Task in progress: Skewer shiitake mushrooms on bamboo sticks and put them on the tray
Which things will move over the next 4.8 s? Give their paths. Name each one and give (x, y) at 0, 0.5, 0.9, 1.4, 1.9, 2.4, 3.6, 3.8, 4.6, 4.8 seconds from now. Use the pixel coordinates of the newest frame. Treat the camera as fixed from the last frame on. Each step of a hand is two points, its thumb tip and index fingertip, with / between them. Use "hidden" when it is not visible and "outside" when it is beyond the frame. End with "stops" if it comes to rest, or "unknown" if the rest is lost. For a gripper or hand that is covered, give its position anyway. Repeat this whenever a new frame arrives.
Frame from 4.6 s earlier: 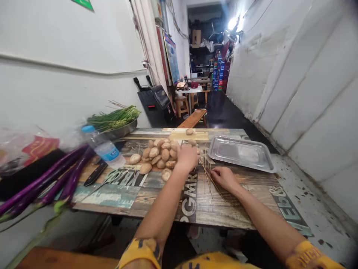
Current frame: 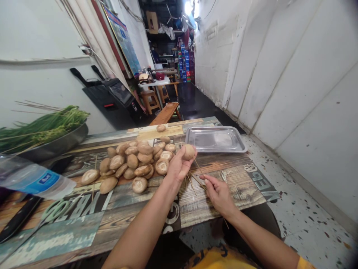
shiitake mushroom: (189, 152) (189, 152) (194, 154) (196, 157) (202, 152) (204, 155) (202, 179) stops
bamboo skewer: (204, 177) (202, 175) (202, 168) (203, 168) (208, 157) (210, 160) (200, 177) stops
left hand: (185, 147)/(187, 146) (185, 147)/(187, 146) (191, 148)/(195, 149) (190, 150)/(193, 149) (185, 147)/(185, 144) (173, 156)/(176, 155) (178, 147)/(179, 145) stops
right hand: (205, 180)/(198, 177) (202, 177)/(196, 175) (201, 166)/(195, 165) (204, 169)/(199, 174) (207, 158)/(205, 164) (209, 160)/(206, 165) (210, 186)/(207, 194) stops

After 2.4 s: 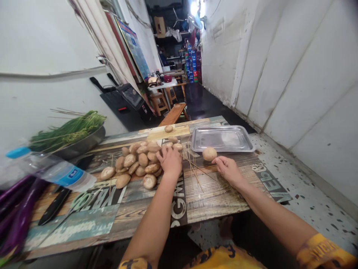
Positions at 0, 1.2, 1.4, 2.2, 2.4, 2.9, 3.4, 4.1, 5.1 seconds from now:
shiitake mushroom: (210, 154) (207, 178) (207, 177) (207, 177) (207, 177) (204, 177) (205, 177) (204, 175) (202, 164)
bamboo skewer: (216, 159) (206, 175) (206, 175) (207, 175) (206, 174) (204, 175) (205, 177) (206, 178) (207, 172)
left hand: (180, 155)/(182, 154) (185, 146)/(185, 144) (185, 146)/(185, 143) (186, 147)/(187, 145) (187, 147)/(187, 145) (184, 144)/(189, 144) (188, 147)/(190, 144) (190, 149)/(192, 146) (188, 145)/(195, 146)
right hand: (215, 159)/(212, 164) (215, 184)/(212, 192) (215, 183)/(213, 192) (215, 183)/(211, 191) (214, 183)/(211, 190) (211, 182)/(209, 191) (211, 183)/(210, 192) (211, 181)/(209, 189) (208, 169)/(207, 177)

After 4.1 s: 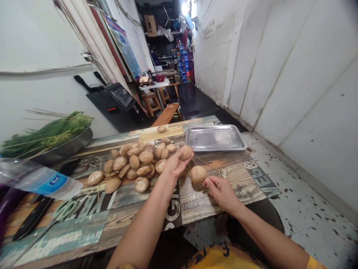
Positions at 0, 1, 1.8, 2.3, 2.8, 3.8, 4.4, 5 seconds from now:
shiitake mushroom: (198, 174) (195, 164) (191, 157) (184, 156) stops
shiitake mushroom: (186, 152) (188, 151) (184, 145) (179, 144) stops
bamboo skewer: (200, 177) (201, 171) (200, 163) (202, 159) (197, 175) (193, 166) stops
bamboo skewer: hidden hidden hidden (222, 172) (204, 187) (197, 177) (198, 176) (195, 172)
left hand: (184, 149)/(185, 146) (181, 145)/(189, 146) (178, 144)/(187, 141) (174, 145)/(184, 143) (177, 144)/(183, 146) (171, 146)/(181, 145) (174, 146)/(182, 146) (176, 147)/(182, 146)
right hand: (205, 180)/(203, 188) (201, 169)/(201, 176) (212, 168)/(214, 168) (231, 174)/(229, 174) (215, 202)/(209, 196) (206, 190)/(198, 180) (205, 187)/(198, 177) (206, 187)/(197, 175)

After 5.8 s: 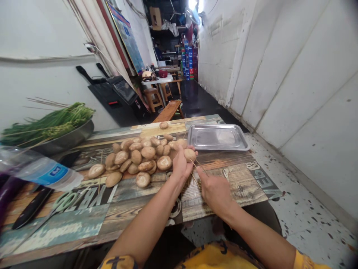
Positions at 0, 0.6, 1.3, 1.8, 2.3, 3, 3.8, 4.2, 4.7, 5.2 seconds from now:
shiitake mushroom: (190, 155) (193, 155) (192, 161) (192, 164) (191, 164) (189, 165) (193, 165) (193, 165) (191, 160) (192, 165)
shiitake mushroom: (182, 144) (185, 144) (183, 148) (184, 151) (183, 151) (182, 152) (184, 151) (185, 151) (180, 149) (184, 151)
bamboo skewer: (197, 163) (199, 163) (198, 170) (199, 172) (198, 173) (194, 173) (200, 174) (198, 174) (200, 170) (199, 174)
bamboo skewer: (196, 167) (198, 165) (199, 172) (200, 172) (197, 174) (193, 174) (197, 176) stops
left hand: (181, 145)/(187, 145) (172, 142)/(189, 141) (172, 139)/(183, 142) (172, 141)/(184, 144) (174, 143)/(185, 146) (173, 142)/(184, 146) (177, 142)/(186, 146) (179, 142)/(187, 146) (168, 140)/(179, 142) (176, 140)/(186, 144)
right hand: (205, 180)/(197, 168) (204, 175)/(198, 164) (208, 180)/(198, 169) (211, 180)/(200, 173) (209, 184)/(200, 173) (201, 181)/(196, 174) (206, 186)/(200, 181) (201, 181)/(197, 181) (205, 177)/(205, 181) (206, 185)/(200, 180)

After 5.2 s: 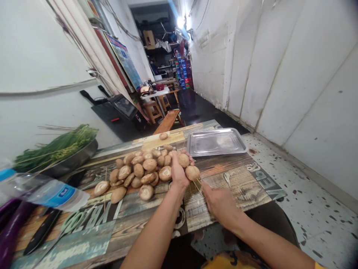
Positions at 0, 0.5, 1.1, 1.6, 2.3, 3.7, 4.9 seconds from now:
shiitake mushroom: (192, 173) (192, 174) (191, 173) (206, 142) (204, 142) (232, 138) (232, 138)
shiitake mushroom: (183, 160) (184, 161) (183, 161) (200, 135) (196, 138) (226, 133) (226, 133)
bamboo skewer: (199, 181) (199, 182) (198, 181) (214, 151) (214, 146) (243, 148) (243, 148)
bamboo skewer: (197, 183) (197, 184) (196, 183) (213, 152) (213, 147) (242, 148) (242, 148)
right hand: (209, 192)/(202, 187) (202, 189)/(199, 195) (200, 187)/(198, 194) (214, 148)/(214, 154) (214, 148)/(217, 147) (200, 181)/(200, 180) (195, 173)/(195, 178)

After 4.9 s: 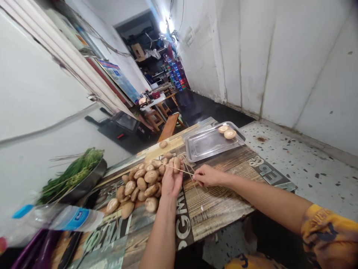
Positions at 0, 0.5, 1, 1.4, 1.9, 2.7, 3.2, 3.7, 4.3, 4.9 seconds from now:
shiitake mushroom: (177, 164) (177, 166) (170, 167) (181, 170) (185, 166) (167, 165) (167, 165) (170, 165) (168, 168) (171, 167)
bamboo skewer: (189, 173) (194, 178) (193, 175) (198, 180) (196, 173) (195, 180) stops
left hand: (173, 162)/(175, 160) (177, 164)/(173, 162) (169, 165)/(168, 161) (182, 165)/(183, 164) (179, 163)/(184, 161) (161, 165)/(162, 161) (161, 166)/(162, 161) (164, 165)/(165, 160) (162, 164)/(164, 160) (167, 165)/(165, 161)
right hand: (194, 178)/(195, 183) (192, 182)/(190, 183) (192, 176)/(188, 176) (193, 178)/(187, 173) (195, 175)/(189, 170) (195, 181)/(190, 183) stops

